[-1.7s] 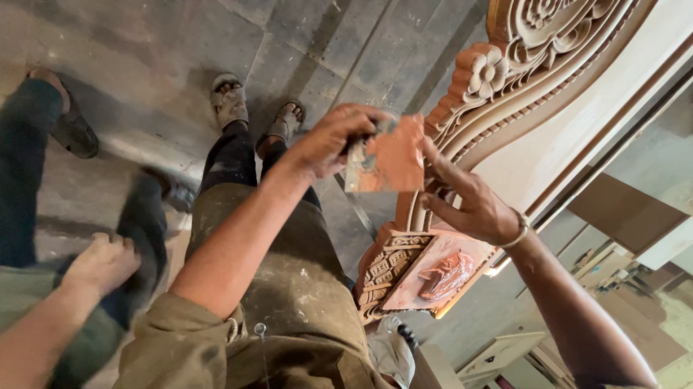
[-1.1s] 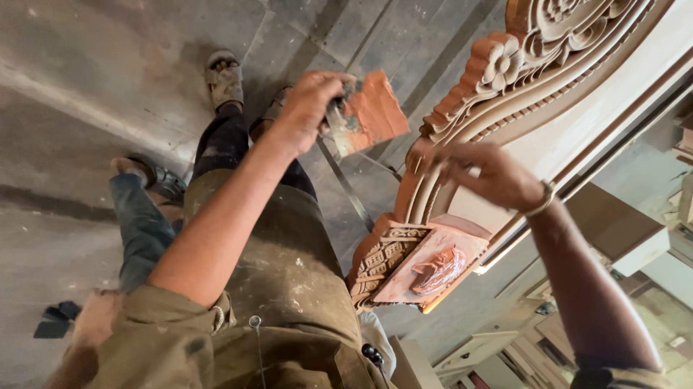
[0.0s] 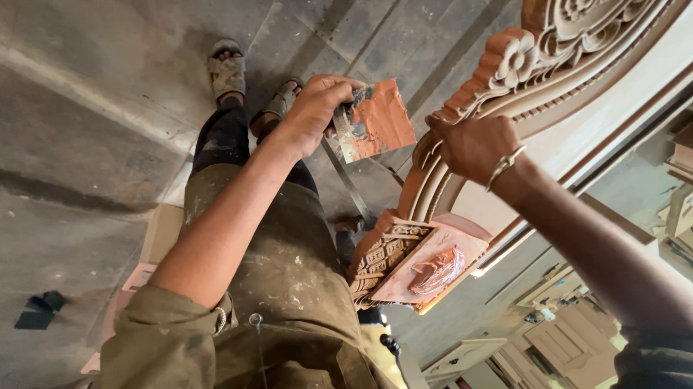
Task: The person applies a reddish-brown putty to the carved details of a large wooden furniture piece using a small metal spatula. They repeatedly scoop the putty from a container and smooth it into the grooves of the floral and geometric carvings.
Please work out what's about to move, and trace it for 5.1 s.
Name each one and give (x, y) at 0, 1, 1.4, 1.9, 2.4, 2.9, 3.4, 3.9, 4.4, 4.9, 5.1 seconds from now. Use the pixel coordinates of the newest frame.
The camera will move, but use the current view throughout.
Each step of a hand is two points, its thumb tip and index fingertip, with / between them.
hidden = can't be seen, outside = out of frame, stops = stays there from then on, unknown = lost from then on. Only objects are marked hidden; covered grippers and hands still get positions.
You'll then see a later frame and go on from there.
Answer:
small metal putty spatula: (372, 121) (396, 140) (376, 121) (367, 124) (401, 144) (376, 144) (362, 157) (354, 158) (355, 157) (396, 200) (399, 209)
left hand: (351, 91)/(370, 92) (387, 112)/(398, 116) (358, 88)/(373, 87) (347, 98)/(363, 95) (395, 107)/(413, 110) (354, 121)/(365, 114) (339, 132)/(354, 126) (331, 132)/(346, 130) (331, 132)/(346, 129) (392, 166)/(407, 165) (400, 177)/(414, 180)
right hand: (450, 136)/(434, 116) (439, 186)/(441, 127) (461, 131)/(442, 102) (466, 127)/(437, 113) (477, 183)/(460, 134) (443, 206)/(420, 179) (471, 163)/(445, 136) (455, 159)/(443, 135) (446, 158)/(442, 130) (445, 261)/(432, 202) (443, 238)/(437, 182)

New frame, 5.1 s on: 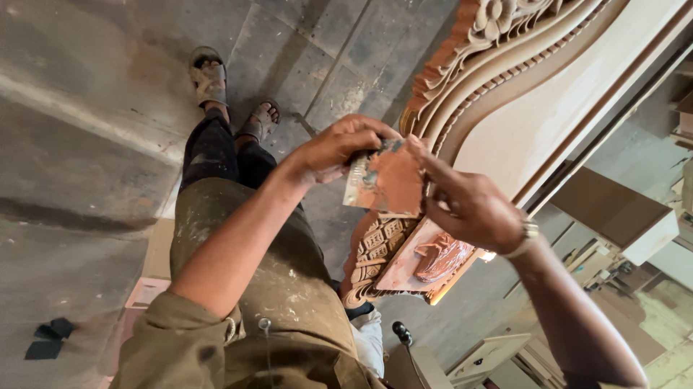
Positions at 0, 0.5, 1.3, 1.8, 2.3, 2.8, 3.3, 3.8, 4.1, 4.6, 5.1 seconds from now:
small metal putty spatula: (384, 178) (363, 162) (365, 167) (335, 140) (342, 149) (363, 156) (355, 135) (341, 134) (340, 141) stops
left hand: (381, 144)/(397, 146) (353, 133)/(365, 134) (358, 133)/(371, 134) (320, 112)/(330, 110) (323, 119)/(335, 118) (351, 126)/(364, 121) (337, 111)/(350, 106) (313, 113)/(329, 107) (313, 120)/(326, 115) (311, 122)/(325, 116) (306, 120)/(320, 116)
right hand: (434, 203)/(419, 141) (401, 213)/(392, 160) (401, 198)/(384, 140) (419, 107)/(398, 89) (435, 108)/(416, 88) (407, 190)/(389, 141) (407, 187)/(385, 162) (435, 136)/(414, 108) (424, 135)/(405, 107) (426, 147)/(403, 118) (435, 146)/(409, 121)

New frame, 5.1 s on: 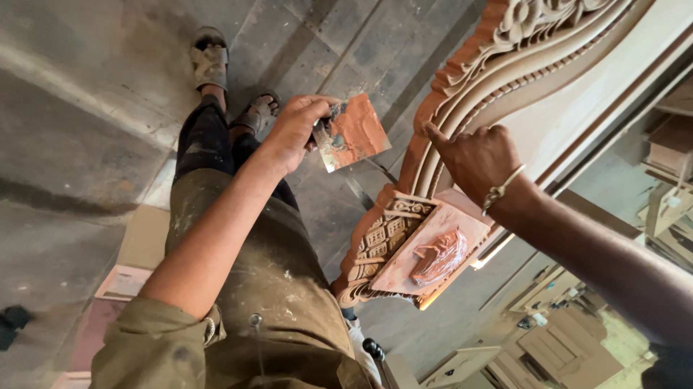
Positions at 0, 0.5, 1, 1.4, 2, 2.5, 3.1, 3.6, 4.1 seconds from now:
small metal putty spatula: (352, 133) (358, 140) (372, 173) (351, 130) (355, 151) (422, 248) (429, 306) (407, 322) outside
left hand: (326, 106)/(340, 104) (334, 114)/(347, 111) (365, 144)/(376, 145) (332, 103)/(345, 98) (338, 126)/(352, 123) (422, 214)/(436, 219) (445, 273)/(454, 279) (427, 288)/(436, 294) outside
right hand: (454, 146)/(429, 118) (449, 149)/(426, 119) (416, 193)/(403, 150) (449, 132)/(424, 111) (439, 159)/(418, 134) (465, 281)/(472, 220) (463, 352)/(488, 321) outside outside

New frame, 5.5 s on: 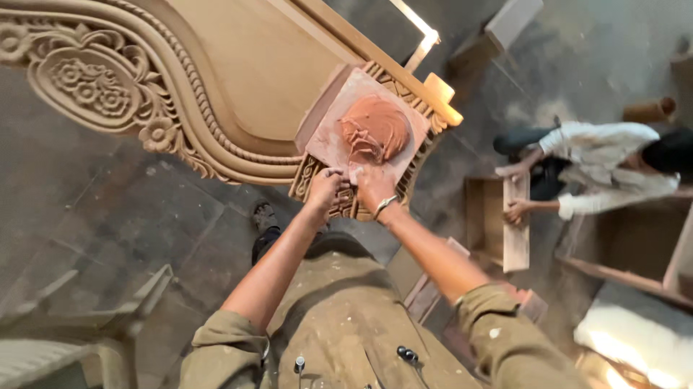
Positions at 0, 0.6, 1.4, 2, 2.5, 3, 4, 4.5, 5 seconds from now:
small metal putty spatula: (366, 157) (356, 143) (372, 149) (357, 141) (362, 147) (349, 145) (124, 130) outside outside
left hand: (344, 181)/(347, 178) (316, 175)/(322, 173) (310, 181)/(317, 178) (305, 182)/(312, 178) (306, 181)/(314, 177) (298, 179)/(305, 174) (130, 151)/(137, 145) outside outside
right hand: (363, 188)/(365, 181) (355, 162)/(345, 146) (382, 162)/(376, 151) (375, 154)/(368, 140) (346, 170)/(343, 158) (361, 159)/(356, 147) (146, 135)/(134, 126) outside (6, 81)/outside

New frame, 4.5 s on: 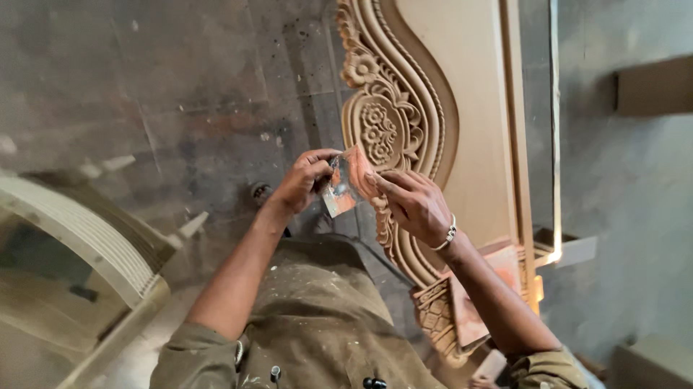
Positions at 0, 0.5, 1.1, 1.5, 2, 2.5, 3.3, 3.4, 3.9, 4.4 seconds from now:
small metal putty spatula: (349, 180) (313, 141) (312, 125) (301, 128) (297, 127) (292, 132) (295, 144) (296, 145) (299, 151) (296, 171)
left hand: (330, 169)/(346, 157) (292, 136)/(301, 126) (295, 120)/(306, 113) (282, 122)/(292, 114) (280, 121)/(291, 115) (274, 126)/(285, 118) (277, 139)/(287, 132) (279, 140)/(289, 134) (282, 145)/(292, 138) (279, 168)/(289, 163)
right hand: (389, 196)/(373, 175) (364, 111)/(351, 88) (354, 108)/(351, 93) (336, 109)/(317, 102) (354, 101)/(339, 86) (354, 138)/(336, 134) (362, 126)/(329, 124) (370, 113)/(348, 109) (354, 110)/(343, 88) (355, 147)/(339, 134)

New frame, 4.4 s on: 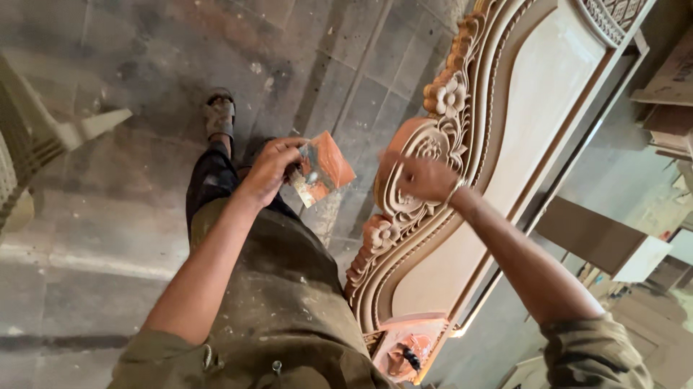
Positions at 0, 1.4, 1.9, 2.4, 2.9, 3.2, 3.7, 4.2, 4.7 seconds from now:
small metal putty spatula: (321, 169) (325, 240) (329, 277) (319, 236) (317, 235) (309, 243) (312, 245) (319, 243) (325, 274)
left hand: (303, 154)/(317, 154) (305, 223)/(321, 215) (318, 251)/(339, 246) (299, 218)/(312, 215) (296, 218)/(312, 214) (288, 225)/(300, 220) (294, 229)/(309, 226) (300, 227)/(312, 223) (320, 250)/(329, 255)
right hand: (400, 181)/(386, 152) (383, 259)/(370, 218) (364, 324)/(350, 295) (378, 198)/(379, 158) (390, 194)/(377, 164) (372, 222)/(364, 202) (408, 204)/(382, 177) (402, 229)/(379, 218) (384, 278)/(354, 279)

